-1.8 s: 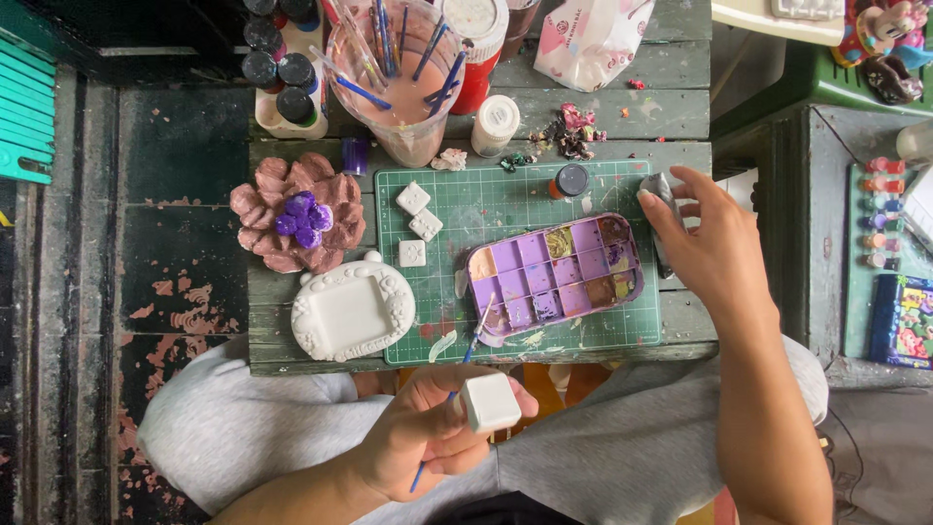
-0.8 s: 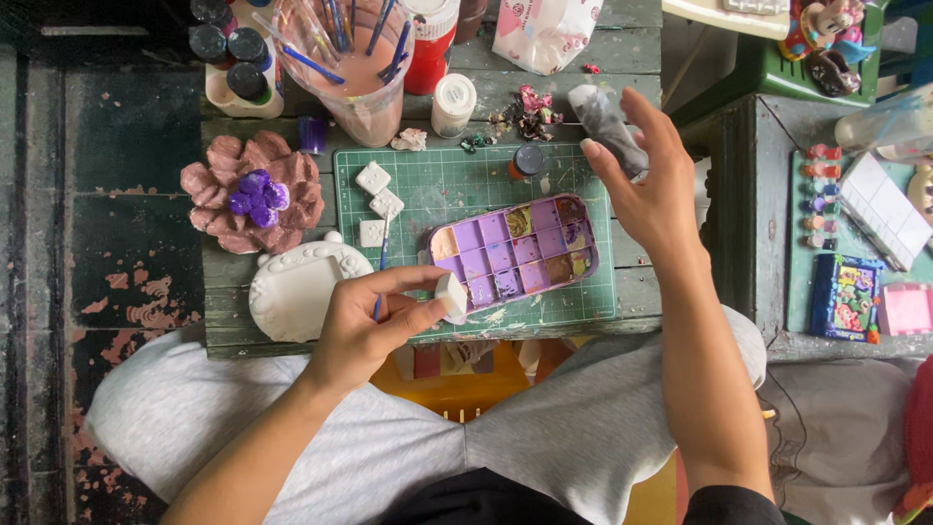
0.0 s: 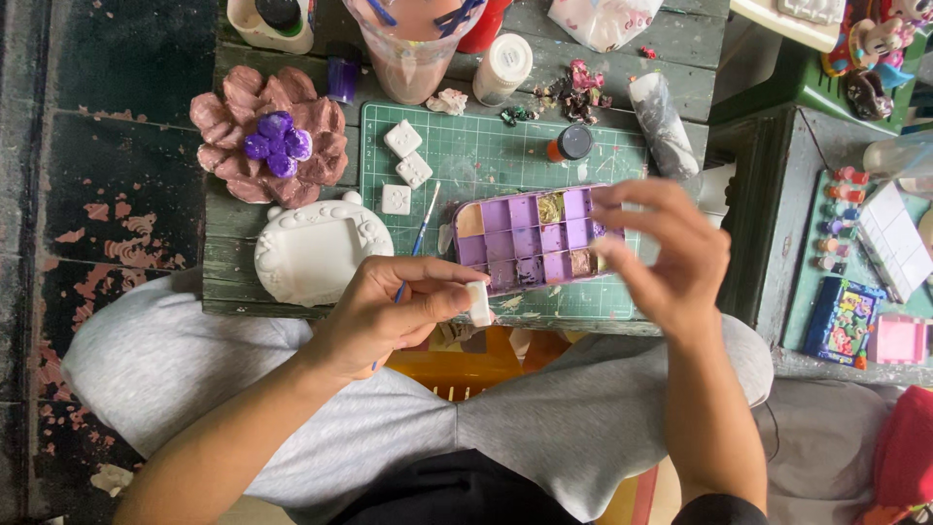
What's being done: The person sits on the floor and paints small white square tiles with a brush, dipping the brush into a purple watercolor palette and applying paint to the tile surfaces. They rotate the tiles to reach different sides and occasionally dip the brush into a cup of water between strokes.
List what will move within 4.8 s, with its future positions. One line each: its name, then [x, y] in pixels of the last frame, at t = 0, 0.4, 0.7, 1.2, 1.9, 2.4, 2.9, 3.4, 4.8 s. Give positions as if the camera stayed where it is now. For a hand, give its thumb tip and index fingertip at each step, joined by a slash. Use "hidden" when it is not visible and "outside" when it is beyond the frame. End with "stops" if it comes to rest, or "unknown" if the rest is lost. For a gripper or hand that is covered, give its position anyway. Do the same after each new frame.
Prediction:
small white square tile: [478, 303] [493, 340] [490, 345] [488, 341] [487, 351] [483, 354] [504, 376] hidden [509, 351]
thin blue paintbrush: [407, 276] [424, 268] [425, 274] [423, 283] [426, 285] [414, 294] [440, 329] [468, 313] [547, 237]
left hand: [460, 302]/[480, 287] [478, 344]/[497, 310] [474, 348]/[490, 324] [474, 341]/[492, 324] [462, 351]/[488, 330] [457, 361]/[490, 312] [490, 400]/[512, 359] [496, 374]/[492, 373] [497, 336]/[519, 341]
right hand: [588, 244]/[600, 219] [509, 403]/[498, 317] [497, 408]/[500, 325] [496, 416]/[500, 356] [499, 415]/[540, 373] [518, 423]/[544, 366] [535, 345]/[538, 329] [494, 409]/[461, 315] [518, 236]/[514, 225]

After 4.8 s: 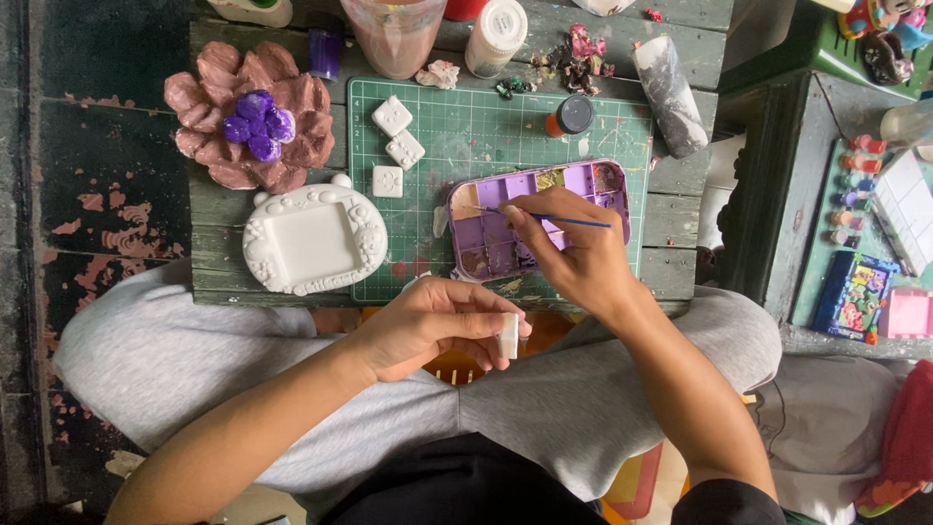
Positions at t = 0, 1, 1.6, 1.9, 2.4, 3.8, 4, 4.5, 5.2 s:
small white square tile: [509, 335] [501, 310] [486, 313] [489, 310] [487, 311] [481, 316] [482, 318] [483, 319] [477, 307]
thin blue paintbrush: [547, 217] [648, 225] [658, 350] [660, 347] [650, 373] [637, 387] [648, 388] [646, 327] [702, 261]
left hand: [496, 320]/[520, 325] [482, 348]/[513, 294] [477, 341]/[494, 283] [479, 339]/[497, 279] [473, 337]/[496, 281] [462, 337]/[490, 286] [464, 339]/[492, 288] [468, 340]/[492, 288] [461, 330]/[486, 278]
right hand: [517, 216]/[512, 205] [629, 222]/[623, 209] [633, 346]/[615, 338] [640, 343]/[618, 338] [620, 365]/[606, 352] [597, 371]/[589, 360] [607, 379]/[602, 364] [627, 330]/[623, 321] [681, 261]/[667, 270]

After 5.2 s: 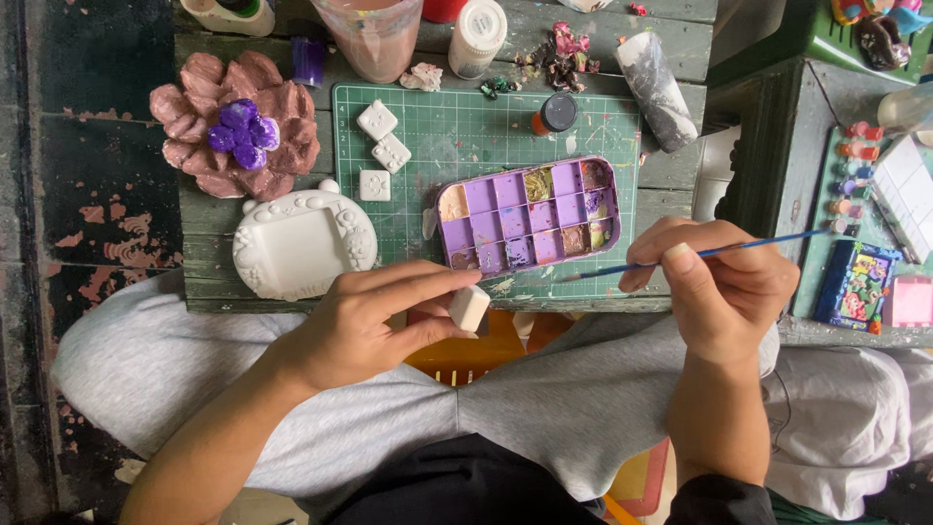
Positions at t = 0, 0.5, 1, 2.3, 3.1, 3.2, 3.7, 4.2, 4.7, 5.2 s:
small white square tile: [468, 308] [468, 306] [471, 310] [471, 320] [471, 321] [472, 321] [472, 326] [475, 332] [470, 329] [474, 324]
thin blue paintbrush: [691, 255] [632, 320] [645, 299] [645, 339] [641, 339] [654, 329] [637, 342] [640, 339] [647, 348] [691, 302]
left hand: [454, 331]/[475, 279] [453, 331]/[476, 279] [456, 337]/[477, 281] [457, 347]/[479, 290] [454, 342]/[478, 292] [454, 340]/[475, 292] [458, 347]/[479, 299] [455, 352]/[481, 304] [453, 348]/[478, 300] [455, 343]/[478, 302]
right hand: [670, 256]/[657, 265] [627, 316]/[613, 313] [638, 288]/[620, 290] [623, 329]/[611, 323] [620, 327]/[608, 321] [642, 320]/[623, 322] [619, 335]/[606, 324] [622, 333]/[605, 322] [624, 343]/[611, 337] [697, 295]/[668, 289]

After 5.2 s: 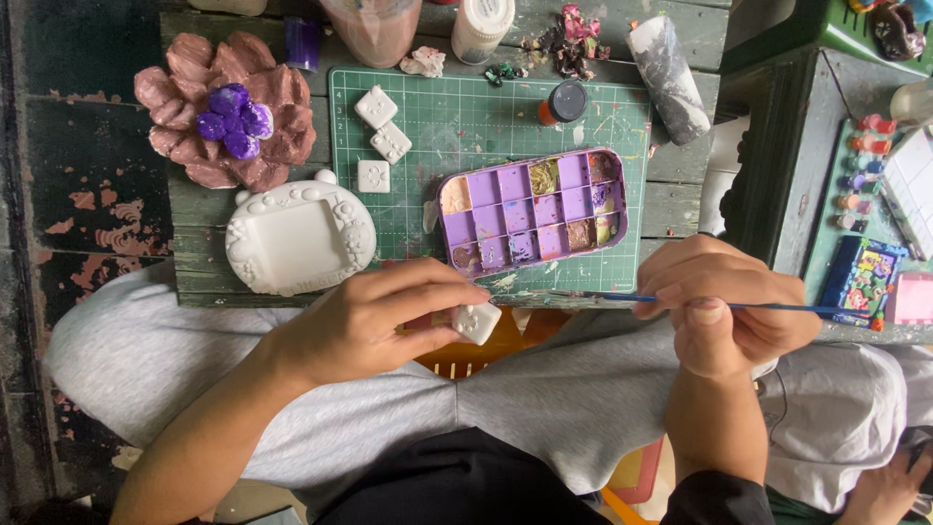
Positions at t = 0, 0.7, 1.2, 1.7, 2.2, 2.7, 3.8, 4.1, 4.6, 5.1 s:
small white square tile: [475, 321] [450, 298] [430, 266] [460, 343] [472, 343] [481, 353] [469, 323] [469, 328] [467, 319] [466, 319]
thin blue paintbrush: [703, 303] [570, 245] [527, 231] [525, 233] [523, 232] [524, 229] [665, 271] [640, 306] [658, 346] [626, 375]
left hand: [456, 340]/[480, 300] [440, 328]/[459, 276] [418, 292]/[431, 249] [449, 368]/[466, 327] [457, 368]/[480, 327] [467, 377]/[484, 336] [449, 343]/[476, 298] stops
right hand: [710, 296]/[678, 289] [552, 235]/[556, 230] [515, 230]/[512, 219] [515, 231]/[510, 222] [512, 232]/[511, 220] [513, 226]/[512, 217] [689, 269]/[653, 276] [658, 300]/[632, 300] [665, 347]/[638, 338] [609, 368]/[594, 359]

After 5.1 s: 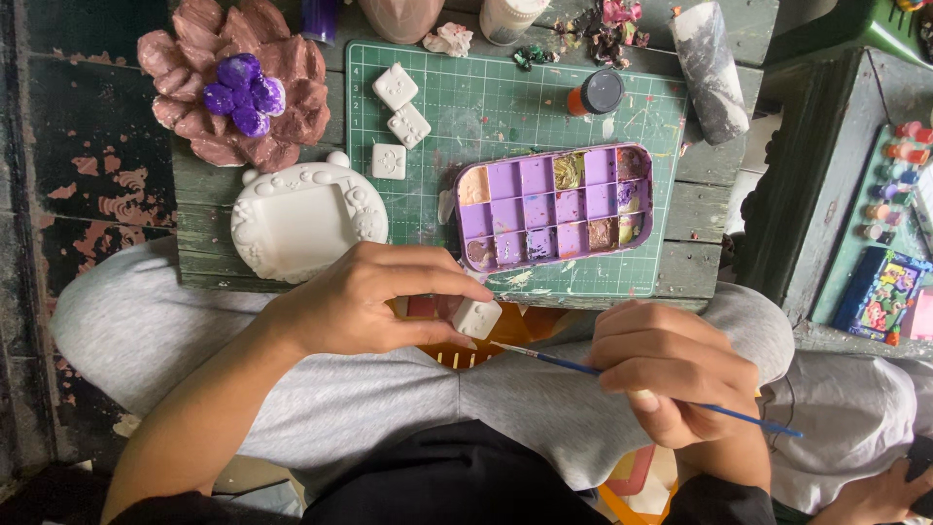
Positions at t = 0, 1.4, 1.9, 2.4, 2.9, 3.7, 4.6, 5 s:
thin blue paintbrush: [644, 388] [646, 382] [629, 358] [659, 352] [659, 343] [630, 381] [642, 414] [641, 395]
right hand: [627, 380]/[610, 368] [631, 395]/[613, 366] [609, 360]/[596, 343] [650, 348]/[617, 340] [657, 340]/[623, 330] [608, 382]/[593, 368] [647, 452]/[600, 405] [636, 398]/[606, 375]

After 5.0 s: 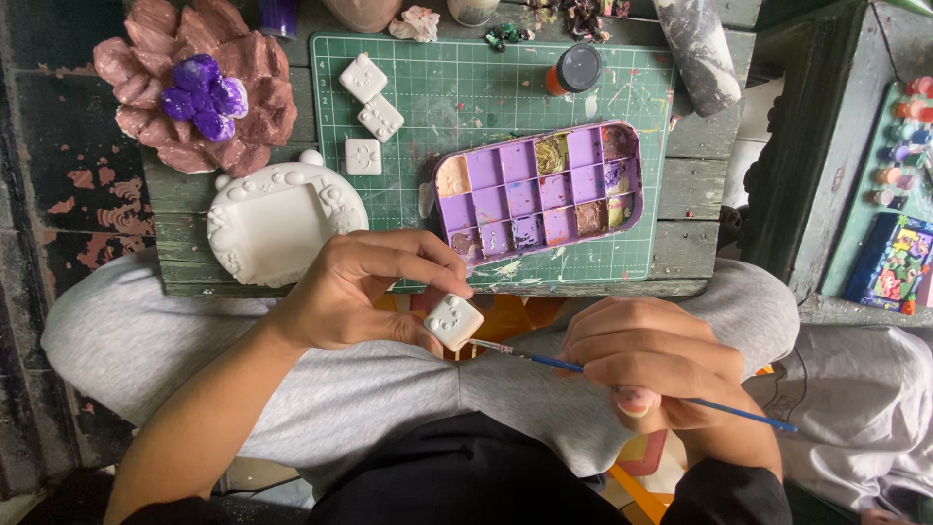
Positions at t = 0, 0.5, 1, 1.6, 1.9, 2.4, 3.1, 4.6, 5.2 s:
small white square tile: [453, 321] [451, 320] [451, 324] [457, 325] [458, 332] [462, 331] [465, 307] [469, 327] [473, 342]
thin blue paintbrush: [631, 384] [642, 390] [626, 403] [626, 383] [637, 362] [638, 361] [683, 299] [659, 316] [597, 263]
left hand: [431, 349]/[459, 294] [429, 348]/[455, 291] [429, 354]/[455, 297] [435, 360]/[461, 303] [436, 361]/[460, 313] [443, 359]/[466, 314] [446, 333]/[474, 284] [454, 341]/[469, 311] [456, 364]/[474, 330]
right hand: [625, 387]/[597, 365] [644, 403]/[610, 373] [629, 432]/[596, 392] [617, 388]/[596, 364] [616, 349]/[597, 342] [615, 358]/[599, 345] [689, 289]/[651, 284] [654, 307]/[628, 311] [604, 254]/[584, 263]

